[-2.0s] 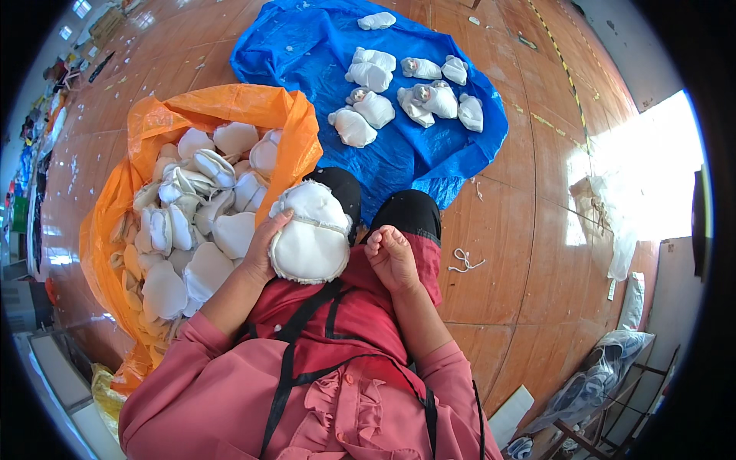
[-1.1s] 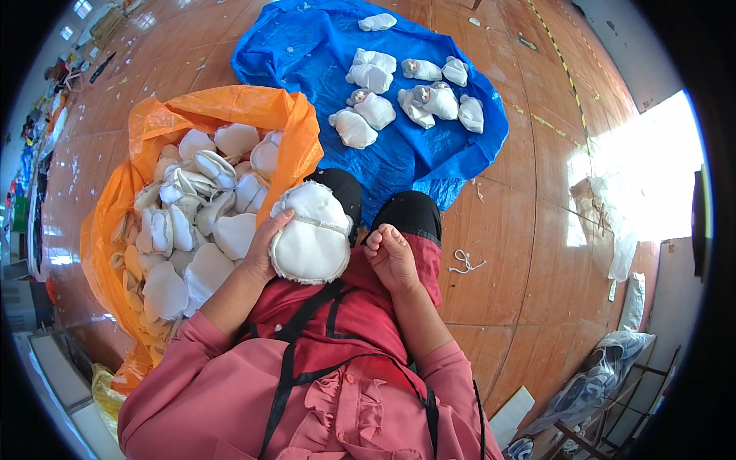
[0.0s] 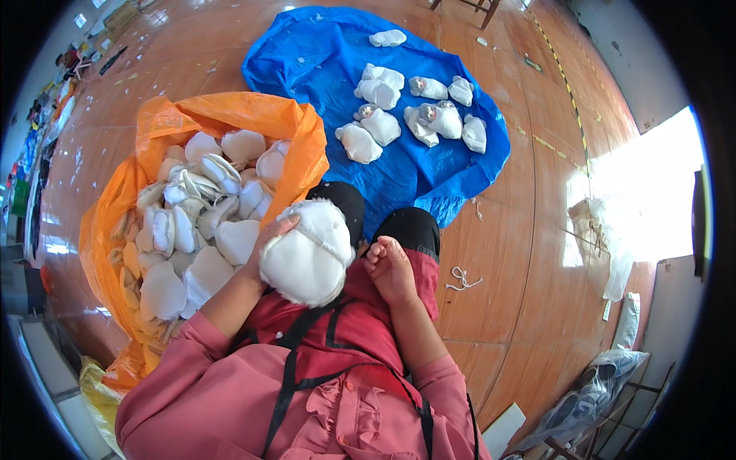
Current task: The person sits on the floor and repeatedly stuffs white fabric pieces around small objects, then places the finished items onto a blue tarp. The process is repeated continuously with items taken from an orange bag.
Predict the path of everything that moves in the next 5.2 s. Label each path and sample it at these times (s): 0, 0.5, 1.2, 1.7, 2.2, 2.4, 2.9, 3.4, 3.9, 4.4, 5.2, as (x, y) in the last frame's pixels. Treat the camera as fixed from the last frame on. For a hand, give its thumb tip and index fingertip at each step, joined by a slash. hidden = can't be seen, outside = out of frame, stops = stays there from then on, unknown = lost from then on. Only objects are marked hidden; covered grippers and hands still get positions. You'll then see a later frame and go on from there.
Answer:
white sewn fabric piece: (307, 253) (337, 301) (320, 330) (318, 333) (313, 331) (316, 331) (315, 331) (309, 321) (342, 271) (335, 285) (344, 309)
left hand: (298, 218)/(317, 214) (348, 279)/(352, 282) (332, 318)/(333, 323) (325, 320)/(324, 323) (314, 306)/(321, 320) (315, 309)/(321, 321) (314, 305)/(319, 319) (290, 333)/(320, 311) (342, 272)/(343, 264) (330, 299)/(328, 280) (331, 335)/(350, 315)
right hand: (392, 242)/(382, 239) (367, 244)/(352, 242) (333, 285)/(332, 288) (329, 307)/(334, 313) (353, 311)/(329, 314) (346, 300)/(327, 311) (326, 294)/(319, 305) (370, 310)/(343, 292) (358, 284)/(360, 257) (362, 285)/(363, 264) (365, 300)/(365, 289)

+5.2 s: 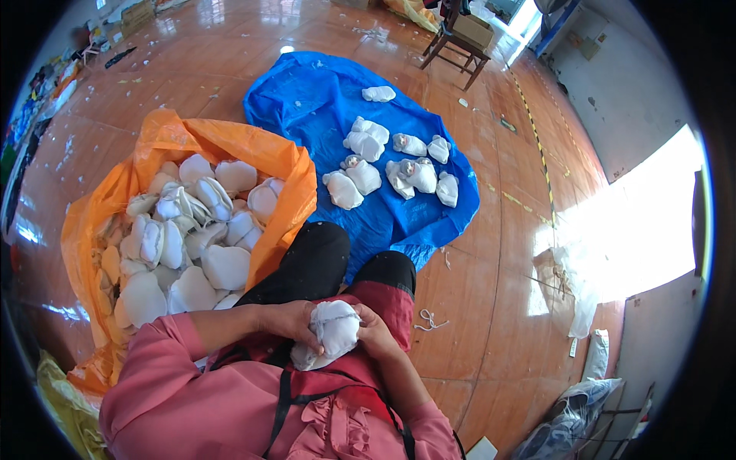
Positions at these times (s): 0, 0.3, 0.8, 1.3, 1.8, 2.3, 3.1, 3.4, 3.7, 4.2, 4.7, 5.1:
white sewn fabric piece: (329, 333) (335, 338) (333, 342) (326, 342) (316, 331) (323, 334) (315, 332) (312, 328) (312, 325) (312, 326) (308, 321) (308, 313)
left hand: (318, 355)/(335, 339) (319, 358)/(336, 343) (337, 337)/(343, 334) (325, 333)/(331, 327) (322, 327)/(324, 310) (314, 343)/(315, 332) (294, 349)/(313, 324) (298, 341)/(307, 317) (300, 335)/(308, 313) (298, 330)/(305, 308) (295, 324)/(303, 303) (292, 315)/(302, 292)
right hand: (348, 328)/(348, 318) (367, 303)/(348, 301) (349, 300)/(332, 305) (360, 341)/(333, 326) (330, 324)/(327, 313) (343, 350)/(332, 325) (333, 349)/(325, 318) (322, 339)/(319, 309) (321, 331)/(319, 306) (327, 346)/(320, 306) (321, 331)/(316, 302) (319, 317)/(320, 292)

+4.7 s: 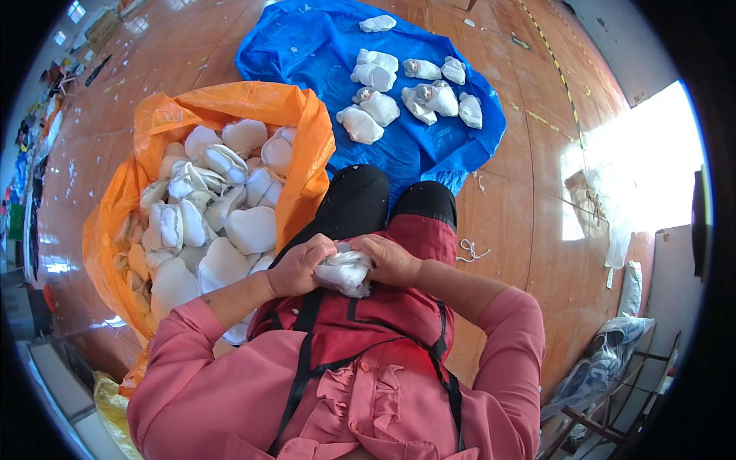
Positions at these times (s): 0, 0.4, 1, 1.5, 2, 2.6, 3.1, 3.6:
right hand: (360, 279)/(350, 249) (356, 264)/(353, 237) (354, 271)/(358, 249) (348, 281)/(353, 251) (351, 277)/(351, 249) (363, 283)/(357, 264) (353, 271)/(358, 260) (364, 284)/(362, 269)

